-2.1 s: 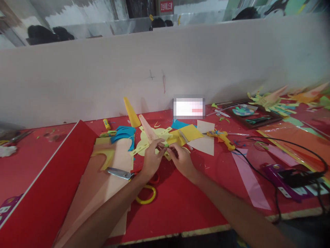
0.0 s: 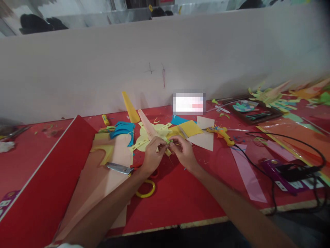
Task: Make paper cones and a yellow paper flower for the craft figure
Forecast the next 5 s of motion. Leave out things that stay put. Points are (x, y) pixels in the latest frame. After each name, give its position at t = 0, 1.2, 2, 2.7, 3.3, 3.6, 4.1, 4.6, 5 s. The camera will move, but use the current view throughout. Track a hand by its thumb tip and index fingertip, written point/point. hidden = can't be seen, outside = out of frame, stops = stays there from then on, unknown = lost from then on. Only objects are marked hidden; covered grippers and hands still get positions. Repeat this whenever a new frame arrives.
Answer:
yellow hot glue gun: (222, 133) (222, 133) (221, 132) (232, 122) (193, 133) (191, 135) (191, 135) (191, 134) (195, 131)
right hand: (171, 143)/(169, 142) (169, 143)/(170, 140) (214, 133)/(225, 131) (222, 125)/(231, 126) (187, 139)/(195, 139) (188, 140)/(192, 139) (190, 139)/(192, 139) (190, 139)/(193, 138) (187, 140)/(198, 136)

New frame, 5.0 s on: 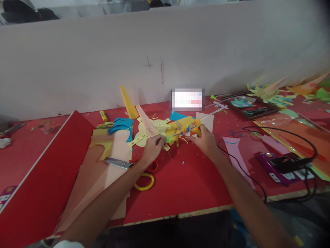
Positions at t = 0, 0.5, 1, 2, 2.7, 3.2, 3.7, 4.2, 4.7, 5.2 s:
small green paper cutout: (169, 138) (169, 139) (169, 138) (171, 139) (174, 143) (173, 136) (171, 138) (173, 142) (151, 105) (141, 114)
yellow hot glue gun: (193, 126) (216, 122) (217, 128) stops
left hand: (165, 137)/(166, 144) (166, 137)/(166, 145) (166, 136)/(167, 144) (170, 140)/(170, 141) (172, 141)/(172, 142) (171, 138)/(168, 140) (169, 138)/(166, 141) (170, 142)/(168, 145) (122, 94)/(124, 99) (137, 111)/(137, 113)
right hand: (185, 136)/(196, 131) (218, 121)/(220, 128) (177, 137)/(177, 139) (173, 137)/(172, 144) (173, 141)/(175, 145) (177, 134)/(178, 138) (175, 135)/(175, 137) (175, 138)/(177, 141) (155, 103)/(158, 107) (139, 109)/(144, 112)

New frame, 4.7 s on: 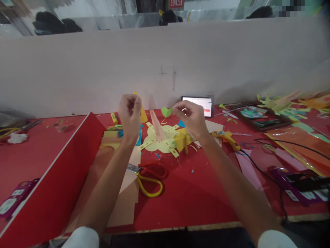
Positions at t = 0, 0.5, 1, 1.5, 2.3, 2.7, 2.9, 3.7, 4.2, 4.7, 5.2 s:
small green paper cutout: (167, 112) (154, 119) stops
left hand: (141, 100)/(141, 104) (151, 115)/(150, 117) (150, 116)/(148, 115) (150, 117)/(149, 108) (151, 117)/(150, 106) stops
right hand: (171, 109)/(172, 113) (154, 114)/(157, 117) (155, 114)/(157, 118) (156, 113)/(158, 118) (157, 112)/(159, 116) (157, 112)/(160, 116) (157, 112)/(160, 116) (155, 113)/(159, 117) (155, 113)/(159, 117) (155, 113)/(159, 115) (158, 110)/(158, 112)

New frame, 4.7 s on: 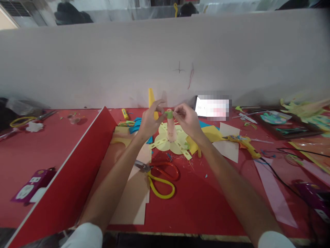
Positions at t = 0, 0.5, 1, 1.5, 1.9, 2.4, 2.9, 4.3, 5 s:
small green paper cutout: (170, 114) (170, 114) (168, 114) (169, 113) (169, 113) (169, 113) (169, 113) (168, 113) (177, 113)
pink paper cone with yellow flower base: (171, 135) (171, 135) (171, 135) (171, 135) (171, 135) (171, 135) (171, 135) (172, 131) (179, 139)
yellow pen: (199, 151) (199, 151) (199, 151) (199, 151) (199, 151) (199, 151) (199, 151) (201, 143) (219, 127)
left hand: (167, 113)/(166, 102) (168, 113)/(166, 102) (168, 112)/(165, 102) (163, 104)/(162, 106) (171, 121)/(172, 125) (178, 142)/(170, 151) (167, 133)/(164, 139) (171, 134)/(163, 124) (181, 135)/(178, 123)
right hand: (173, 110)/(175, 113) (176, 108)/(175, 110) (188, 108)/(185, 111) (194, 121)/(190, 123) (201, 139)/(196, 141) (201, 144)/(196, 145) (206, 141)/(201, 140) (198, 145)/(195, 145) (221, 128)/(214, 129)

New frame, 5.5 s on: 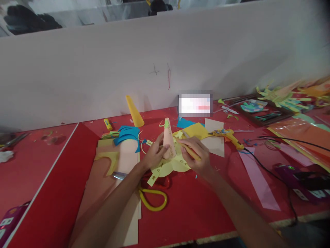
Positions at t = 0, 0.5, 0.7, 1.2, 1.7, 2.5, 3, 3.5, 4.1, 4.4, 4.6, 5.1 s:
yellow pen: (190, 151) (184, 154) (181, 150) (184, 150) (178, 152) stops
right hand: (183, 147)/(178, 142) (181, 153)/(173, 144) (179, 151)/(174, 143) (180, 151)/(177, 144) (176, 153)/(170, 147) (177, 150)/(171, 144) (178, 149)/(171, 143) (176, 150)/(171, 145) stops

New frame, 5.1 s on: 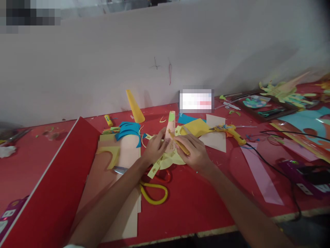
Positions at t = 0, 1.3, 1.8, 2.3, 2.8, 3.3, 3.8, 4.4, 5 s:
small green paper cutout: (172, 117) (173, 118) (165, 113) (167, 114) (167, 114) (169, 116) stops
right hand: (178, 145)/(172, 139) (177, 145)/(171, 139) (182, 143)/(180, 139) (179, 142)/(176, 139) (180, 142)/(178, 139) (181, 143)/(178, 140) (181, 143)/(179, 143) stops

